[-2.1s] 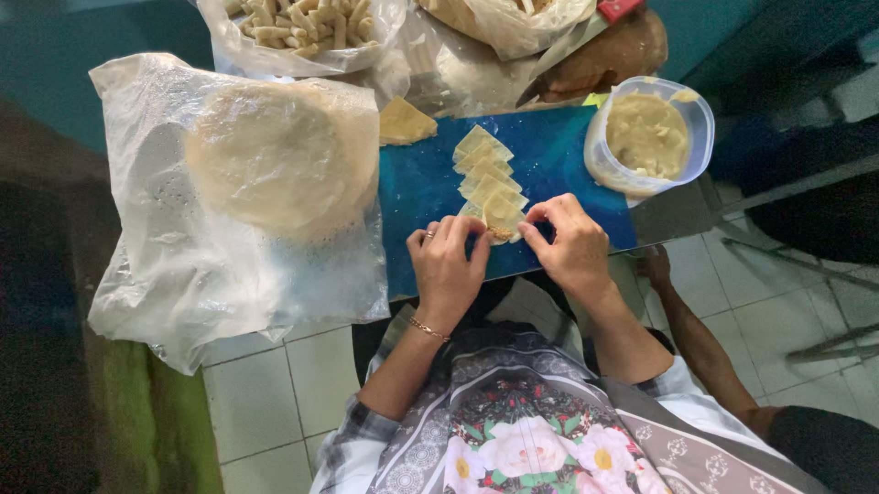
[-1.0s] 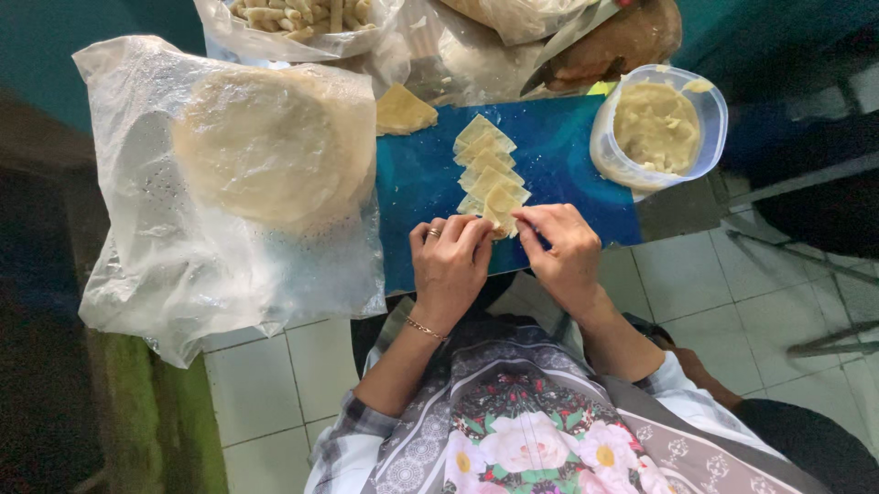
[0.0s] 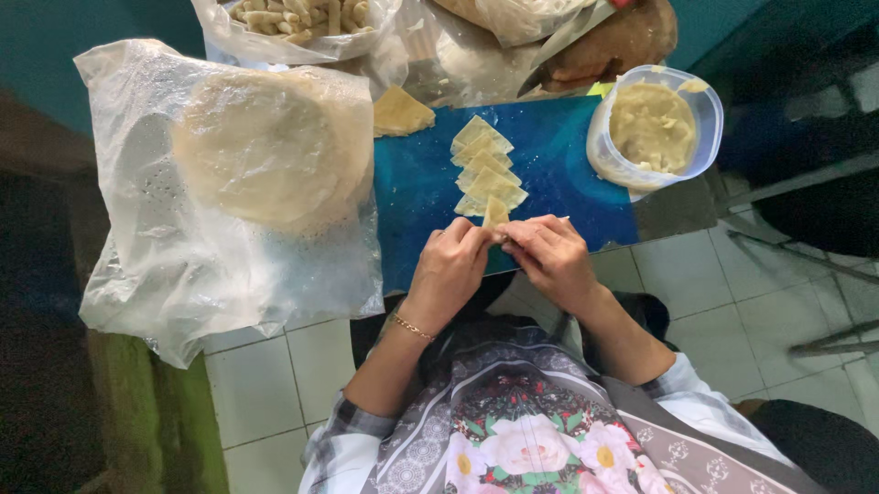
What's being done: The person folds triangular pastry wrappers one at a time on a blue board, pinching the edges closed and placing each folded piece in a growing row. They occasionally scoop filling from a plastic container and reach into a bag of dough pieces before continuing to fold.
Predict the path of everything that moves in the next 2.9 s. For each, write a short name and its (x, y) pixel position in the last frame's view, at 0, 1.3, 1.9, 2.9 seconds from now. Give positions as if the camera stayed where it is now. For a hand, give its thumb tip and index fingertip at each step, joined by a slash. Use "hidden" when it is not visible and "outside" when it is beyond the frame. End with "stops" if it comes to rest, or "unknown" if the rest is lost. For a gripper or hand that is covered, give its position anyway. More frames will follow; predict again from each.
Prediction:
triangular pastry wrapper: (496, 217) (493, 216) (493, 215) (494, 235)
right hand: (508, 245)/(505, 228) (501, 232)/(505, 224) (499, 229)/(500, 220) (501, 243)/(507, 235)

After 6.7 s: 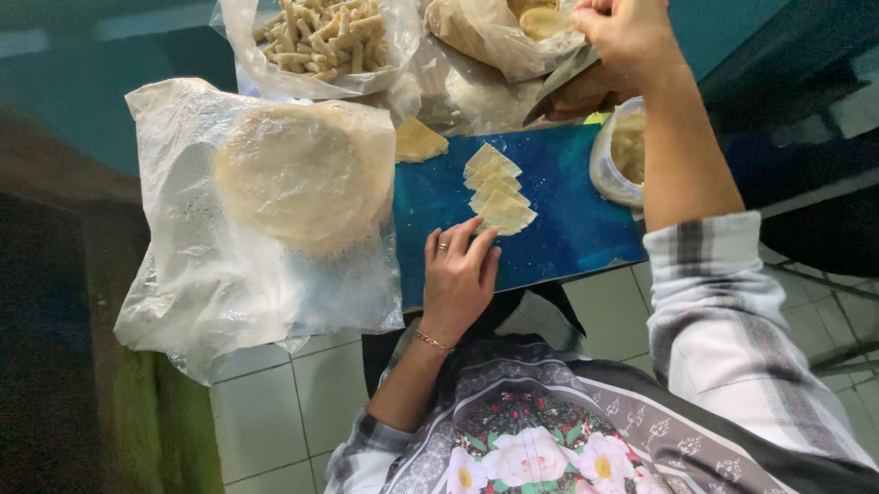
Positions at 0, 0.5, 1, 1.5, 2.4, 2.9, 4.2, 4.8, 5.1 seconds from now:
triangular pastry wrapper: (507, 214) (507, 214) (507, 214) (507, 214) (505, 212) (503, 216) (509, 244) stops
small pale plastic spoon: (552, 23) (514, 206) (516, 196) (522, 139) (533, 25) stops
left hand: (495, 251)/(491, 230) (484, 235)/(499, 209) (476, 236)/(474, 218) (481, 233)/(469, 229) (497, 233)/(494, 218) (492, 227)/(492, 225) (506, 265)/(505, 260) stops
right hand: (573, 31)/(577, 29) (539, 208)/(527, 197) (543, 200)/(527, 182) (534, 18)/outside (520, 222)/(532, 214) (510, 230)/(516, 208) (514, 257)/(521, 249) (513, 252)/(516, 244) (614, 207)/(628, 180)

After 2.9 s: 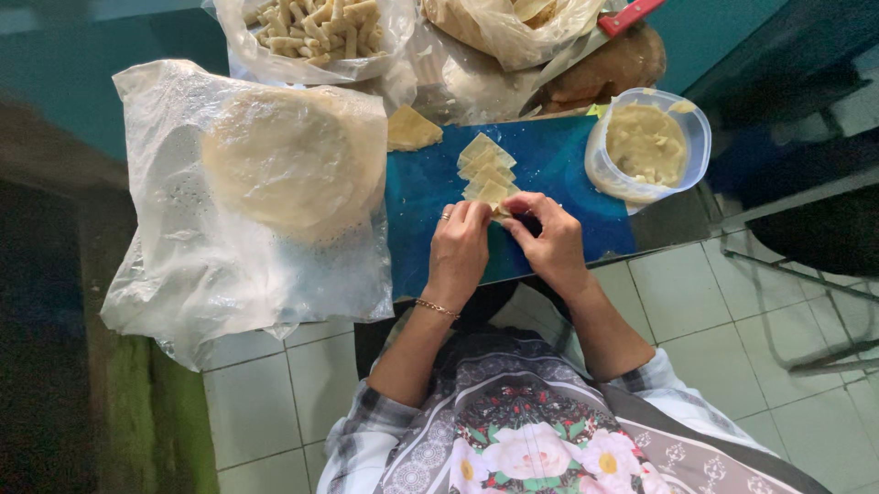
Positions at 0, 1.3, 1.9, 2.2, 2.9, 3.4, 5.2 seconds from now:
triangular pastry wrapper: (497, 207) (503, 236) (502, 233) (506, 237) (506, 238) (504, 237) hidden
left hand: (487, 219)/(486, 217) (499, 257)/(498, 252) (501, 255)/(502, 246) (499, 252)/(501, 249) (498, 252)/(500, 249) (499, 246)/(496, 244) (494, 228)/(493, 210)
right hand: (505, 222)/(510, 200) (507, 249)/(515, 241) (507, 244)/(510, 236) (608, 200)/(623, 174) (545, 236)/(517, 215) (524, 248)/(521, 231) unknown

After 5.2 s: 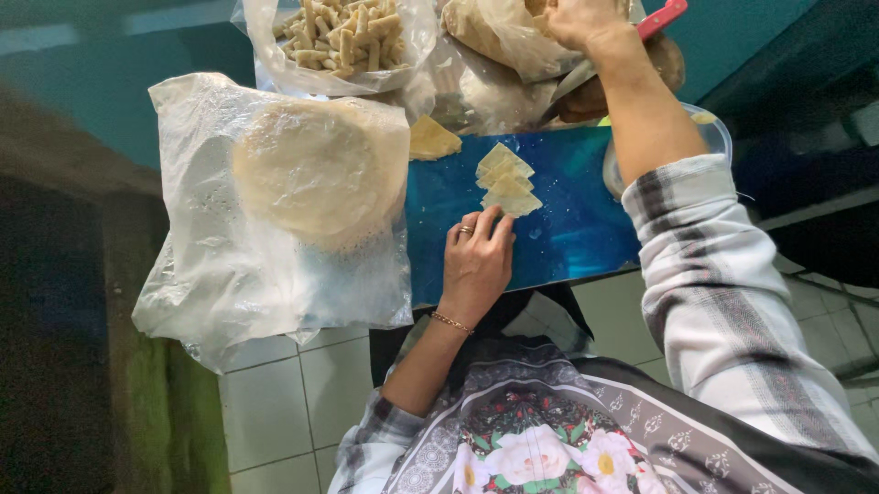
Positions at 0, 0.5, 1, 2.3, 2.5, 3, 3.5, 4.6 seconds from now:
triangular pastry wrapper: (511, 196) (511, 196) (511, 196) (511, 196) (511, 196) (507, 195) (511, 235) (513, 228)
small pale plastic spoon: hidden (561, 33) (522, 188) (550, 46) (555, 21) stops
left hand: (511, 237)/(509, 219) (500, 228)/(497, 213) (490, 219)/(506, 192) (486, 204)/(475, 202) (484, 204)/(475, 200) (486, 198)/(479, 194) (488, 238)/(485, 237) (500, 248)/(500, 237)

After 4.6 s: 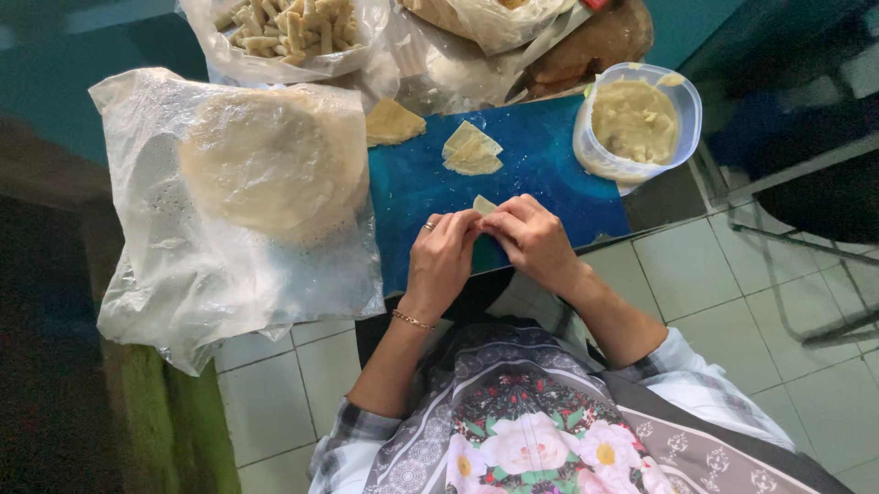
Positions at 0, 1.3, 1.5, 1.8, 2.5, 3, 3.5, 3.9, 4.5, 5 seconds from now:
triangular pastry wrapper: (483, 209) (493, 226) (491, 226) (494, 225) (499, 228) (501, 226) (494, 221) (406, 56) hidden hidden
left hand: (477, 230)/(476, 218) (486, 234)/(477, 234) (488, 242)/(483, 240) (488, 235)/(484, 236) (491, 236)/(486, 234) (490, 232)/(483, 233) (490, 222)/(487, 218) (469, 212)/(472, 202) (461, 152)/(443, 146) (463, 149)/(455, 148)
right hand: (490, 233)/(487, 223) (496, 246)/(499, 238) (498, 237)/(499, 230) (514, 246)/(498, 224) (544, 219)/(505, 208) (522, 233)/(507, 221) (510, 241)/(500, 219) (426, 63)/(419, 49) (495, 155)/(509, 142) (496, 142)/(504, 137)

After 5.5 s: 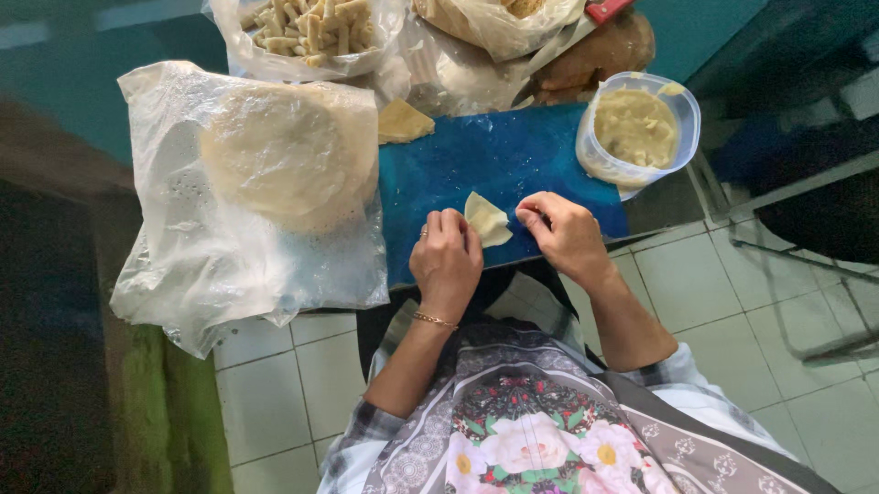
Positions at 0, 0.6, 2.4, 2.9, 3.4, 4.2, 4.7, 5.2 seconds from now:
small pale plastic spoon: outside outside outside hidden hidden (491, 227) (512, 176) hidden
left hand: (470, 225)/(460, 226) (473, 250)/(474, 238) (473, 250)/(475, 239) (471, 252)/(473, 239) (466, 246)/(470, 238) (466, 257)/(479, 232) (456, 243)/(452, 235) (471, 239)/(457, 234)
right hand: (518, 211)/(520, 204) (617, 177)/(626, 159) outside outside unknown

